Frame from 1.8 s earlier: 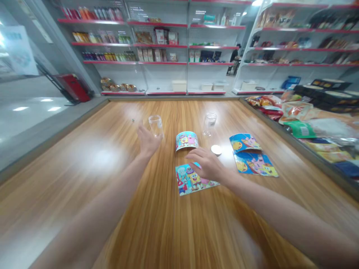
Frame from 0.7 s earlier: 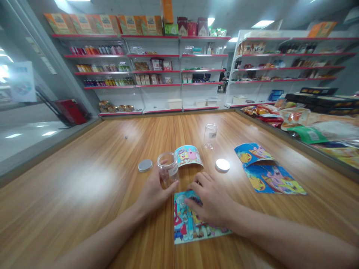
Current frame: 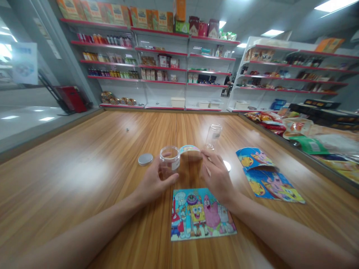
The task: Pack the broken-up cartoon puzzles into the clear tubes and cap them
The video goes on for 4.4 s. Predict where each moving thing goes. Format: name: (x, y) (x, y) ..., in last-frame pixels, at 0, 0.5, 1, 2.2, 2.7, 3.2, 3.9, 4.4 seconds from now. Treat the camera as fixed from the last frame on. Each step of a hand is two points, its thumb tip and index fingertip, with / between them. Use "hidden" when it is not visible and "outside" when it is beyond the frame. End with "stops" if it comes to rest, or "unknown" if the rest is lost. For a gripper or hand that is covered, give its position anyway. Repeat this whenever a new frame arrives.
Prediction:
clear plastic tube: (169, 162) (164, 162) (166, 161) (166, 161) (166, 161) (166, 161) (171, 166) (184, 175)
curled turquoise cartoon picture sheet: (191, 150) (196, 151) (202, 201) (184, 180) (192, 181) (188, 179) (211, 174) (214, 169)
left hand: (177, 174)/(173, 156) (176, 170)/(156, 144) (169, 216)/(167, 216) (176, 192)/(181, 186) (178, 194)/(185, 188) (179, 195)/(169, 173) (176, 175)/(164, 151) (177, 182)/(187, 166)
right hand: (207, 164)/(198, 151) (216, 161)/(217, 147) (207, 180)/(204, 181) (208, 181)/(206, 160) (203, 188)/(204, 176) (192, 194)/(193, 168) (202, 182)/(204, 184) (210, 168)/(219, 150)

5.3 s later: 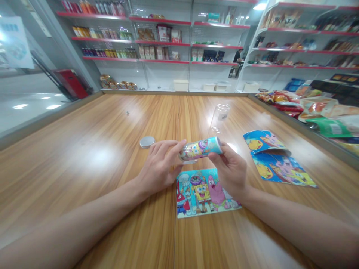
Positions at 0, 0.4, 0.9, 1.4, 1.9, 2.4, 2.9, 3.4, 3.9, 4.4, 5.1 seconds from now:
clear plastic tube: (184, 155) (181, 153) (182, 158) (175, 146) (179, 142) stops
curled turquoise cartoon picture sheet: (200, 149) (185, 152) (180, 157) (175, 147) (179, 145) stops
turquoise cartoon jigsaw puzzle: (205, 193) (205, 193) (205, 193) (205, 193) (205, 193) (205, 193) (201, 202) (201, 200) (201, 200) (200, 200) (194, 195)
left hand: (181, 163)/(186, 143) (179, 160)/(185, 142) (177, 163)/(192, 150) (179, 157)/(170, 136) (181, 157)/(176, 142) (184, 180)/(184, 175) (182, 178)/(180, 177) (181, 177)/(179, 176) (181, 176)/(178, 176) (181, 174)/(185, 172) (184, 178)/(190, 173)
right hand: (209, 154)/(207, 153) (206, 161)/(198, 158) (204, 184)/(187, 170) (205, 169)/(197, 157) (191, 185)/(193, 177) (193, 184)/(193, 176) (193, 181)/(189, 173) (191, 182)/(187, 174) (190, 181)/(189, 173) (191, 181)/(188, 173) (184, 215)/(189, 175)

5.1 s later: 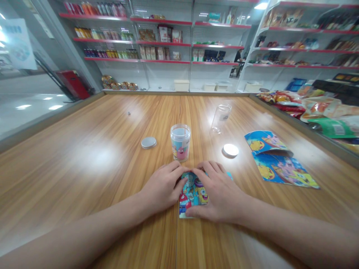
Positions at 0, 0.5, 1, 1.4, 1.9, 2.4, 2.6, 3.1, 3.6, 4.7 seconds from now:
turquoise cartoon jigsaw puzzle: (196, 196) (199, 194) (201, 200) (203, 202) (204, 200) (204, 201) (204, 199) (204, 203) (198, 199) (197, 196)
handful of loose puzzle pieces: hidden hidden hidden hidden hidden (185, 165) (183, 167) (186, 176) hidden (171, 168)
left hand: (186, 179)/(192, 174) (187, 185)/(193, 173) (188, 180)/(188, 175) (187, 177)/(187, 178) (191, 177)/(193, 173) (187, 168)/(184, 167) (184, 168)/(187, 162) (190, 169)/(190, 174) (178, 154)/(171, 169) (180, 155)/(185, 158)
right hand: (186, 216)/(191, 176) (186, 203)/(192, 174) (199, 178)/(194, 174) (198, 177)/(194, 178) (197, 172)/(195, 174) (196, 169)/(194, 169) (203, 167)/(199, 167) (198, 170)/(193, 169) (180, 209)/(190, 185) (182, 220)/(185, 184)

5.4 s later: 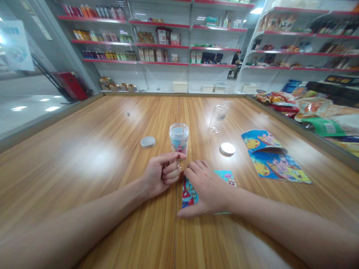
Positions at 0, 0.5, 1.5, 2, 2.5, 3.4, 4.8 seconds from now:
turquoise cartoon jigsaw puzzle: (196, 193) (196, 196) (207, 192) (207, 190) (197, 187) (206, 193) (206, 195)
handful of loose puzzle pieces: (178, 167) (179, 175) (180, 193) (177, 179) (176, 173) (173, 169) (174, 169)
left hand: (178, 155)/(184, 158) (179, 156)/(184, 161) (194, 167)/(193, 189) (186, 162)/(185, 173) (183, 160)/(186, 164) (179, 155)/(181, 164) (179, 155)/(182, 163)
right hand: (178, 218)/(188, 184) (179, 212)/(190, 191) (187, 192)/(201, 196) (191, 203)/(193, 158) (184, 194)/(190, 174) (184, 185)/(188, 177) (184, 190)/(191, 190)

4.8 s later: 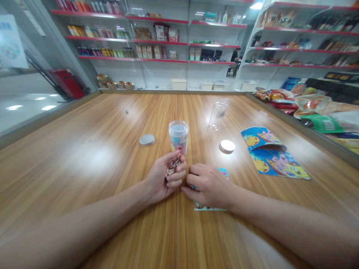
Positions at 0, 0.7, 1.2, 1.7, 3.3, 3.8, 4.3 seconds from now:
turquoise cartoon jigsaw puzzle: (206, 192) (210, 194) (210, 193) (216, 192) (185, 193) (196, 183) (194, 183)
left hand: (179, 153)/(182, 161) (178, 165)/(173, 163) (186, 173)/(179, 167) (190, 175)/(183, 172) (196, 169)/(201, 185) unknown
right hand: (184, 187)/(191, 187) (185, 193)/(198, 194) (189, 184)/(199, 189) (197, 162)/(213, 175) (173, 165)/(179, 172) (216, 199)/(211, 170) (210, 185)/(204, 171)

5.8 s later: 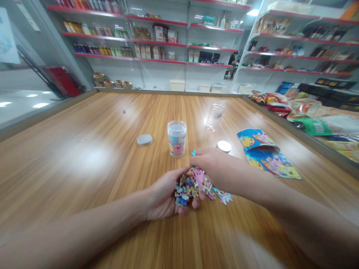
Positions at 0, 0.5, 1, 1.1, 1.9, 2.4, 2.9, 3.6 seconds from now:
turquoise cartoon jigsaw puzzle: (195, 187) (190, 188) (188, 188) (187, 187) (183, 182) (182, 181) (184, 181) (183, 185)
right hand: (200, 169)/(197, 172) (208, 186)/(209, 174) (204, 191)/(200, 180) (200, 200)/(197, 180) (203, 202)/(198, 175) (206, 199)/(198, 181) (204, 191)/(200, 187) (189, 172)/(196, 169)

